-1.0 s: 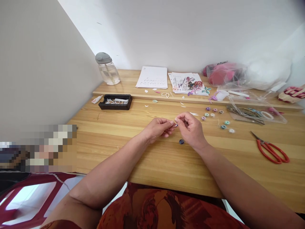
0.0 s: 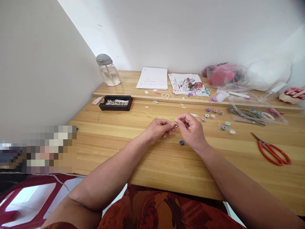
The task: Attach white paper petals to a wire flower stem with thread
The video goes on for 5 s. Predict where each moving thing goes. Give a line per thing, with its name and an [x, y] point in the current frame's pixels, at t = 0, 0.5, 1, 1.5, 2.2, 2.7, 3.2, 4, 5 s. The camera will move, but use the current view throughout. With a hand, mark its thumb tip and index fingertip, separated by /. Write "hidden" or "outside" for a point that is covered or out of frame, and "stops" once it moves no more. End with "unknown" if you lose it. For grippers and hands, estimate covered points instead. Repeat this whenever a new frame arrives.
left hand: [179, 124]/[176, 128] [179, 124]/[175, 128] [176, 118]/[175, 127] [179, 126]/[176, 128] [178, 122]/[175, 126] [180, 126]/[175, 128] stops

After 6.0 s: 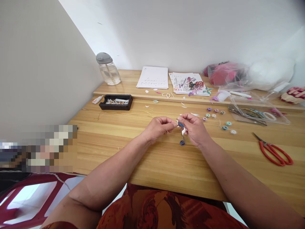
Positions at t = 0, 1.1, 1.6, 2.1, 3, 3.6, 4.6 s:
wire flower stem with blue and white petals: [181, 126] [177, 124] [179, 122] [170, 113] [179, 127] [169, 113] [179, 124]
left hand: [179, 124]/[175, 126] [174, 122]/[171, 124] [177, 119]/[173, 122] [168, 111]/[164, 115] [178, 124]/[174, 127] [167, 111]/[163, 114] [177, 122]/[172, 124]
right hand: [177, 117]/[180, 120] [179, 120]/[178, 120] [175, 120]/[177, 121] [171, 124]/[174, 127] [177, 119]/[178, 120] [169, 126]/[171, 129] [175, 121]/[176, 122]

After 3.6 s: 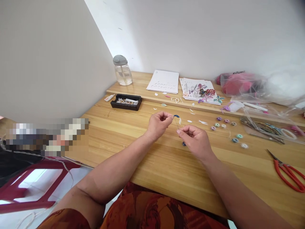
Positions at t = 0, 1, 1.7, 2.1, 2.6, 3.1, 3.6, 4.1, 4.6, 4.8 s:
wire flower stem with blue and white petals: [178, 118] [187, 131] [180, 120] [181, 125] [185, 133] [185, 127] [178, 122] [187, 133] [178, 119] [178, 125]
left hand: [176, 116]/[171, 119] [185, 128]/[180, 130] [178, 118]/[173, 121] [181, 122]/[175, 125] [185, 131]/[179, 133] [183, 124]/[178, 126] [175, 121]/[173, 123] [185, 131]/[182, 133] [175, 118]/[172, 120] [175, 124]/[175, 126]
right hand: [176, 131]/[178, 134] [182, 127]/[184, 128] [183, 129]/[182, 130] [186, 128]/[183, 126] [186, 126]/[184, 126] [180, 128]/[183, 130] [175, 133]/[176, 135] [186, 124]/[187, 126] [175, 131]/[178, 134] [178, 132]/[179, 134]

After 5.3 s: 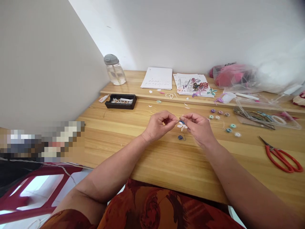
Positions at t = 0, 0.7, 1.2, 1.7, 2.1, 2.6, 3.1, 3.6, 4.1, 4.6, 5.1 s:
wire flower stem with blue and white petals: [182, 123] [176, 117] [177, 118] [178, 120] [179, 120] [178, 120] [176, 121] stops
left hand: [178, 121]/[176, 123] [174, 114]/[170, 115] [174, 114]/[170, 116] [178, 117]/[173, 120] [178, 119]/[174, 121] [178, 118]/[174, 121] [178, 118]/[175, 122] [176, 117]/[177, 119] [175, 116]/[175, 121] [172, 111]/[173, 120] [169, 109]/[170, 118]
right hand: [180, 117]/[181, 119] [171, 128]/[177, 131] [171, 126]/[175, 116] [173, 123]/[176, 117] [174, 121]/[175, 118] [173, 122]/[175, 118] [177, 119]/[179, 120] stops

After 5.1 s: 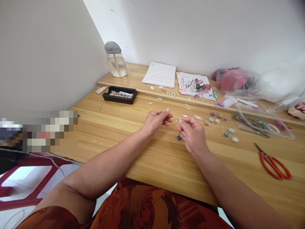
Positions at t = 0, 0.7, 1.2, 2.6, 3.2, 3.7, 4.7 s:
left hand: [172, 108]/[171, 117] [175, 111]/[174, 120] [176, 117]/[176, 120] [179, 118]/[177, 121] [181, 122]/[178, 124] stops

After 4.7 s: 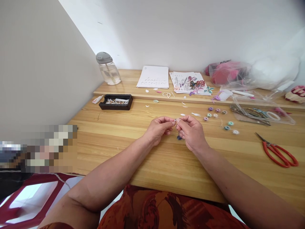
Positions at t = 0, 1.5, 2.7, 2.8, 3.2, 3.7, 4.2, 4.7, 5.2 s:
wire flower stem with blue and white petals: [175, 122] [176, 121] [185, 125] [185, 127] [187, 132] [190, 122] [195, 99] [187, 86] [182, 85]
left hand: [179, 122]/[174, 123] [178, 120]/[174, 123] [191, 125]/[183, 128] [191, 126]/[183, 128] [192, 130]/[184, 132] [193, 118]/[187, 122] [200, 93]/[193, 96] [189, 79]/[185, 86] [184, 79]/[180, 87]
right hand: [176, 119]/[180, 123] [177, 118]/[180, 122] [188, 121]/[189, 124] [189, 122]/[190, 126] [191, 126]/[192, 128] [195, 114]/[195, 119] [201, 88]/[201, 97] [191, 75]/[192, 84] [186, 78]/[187, 84]

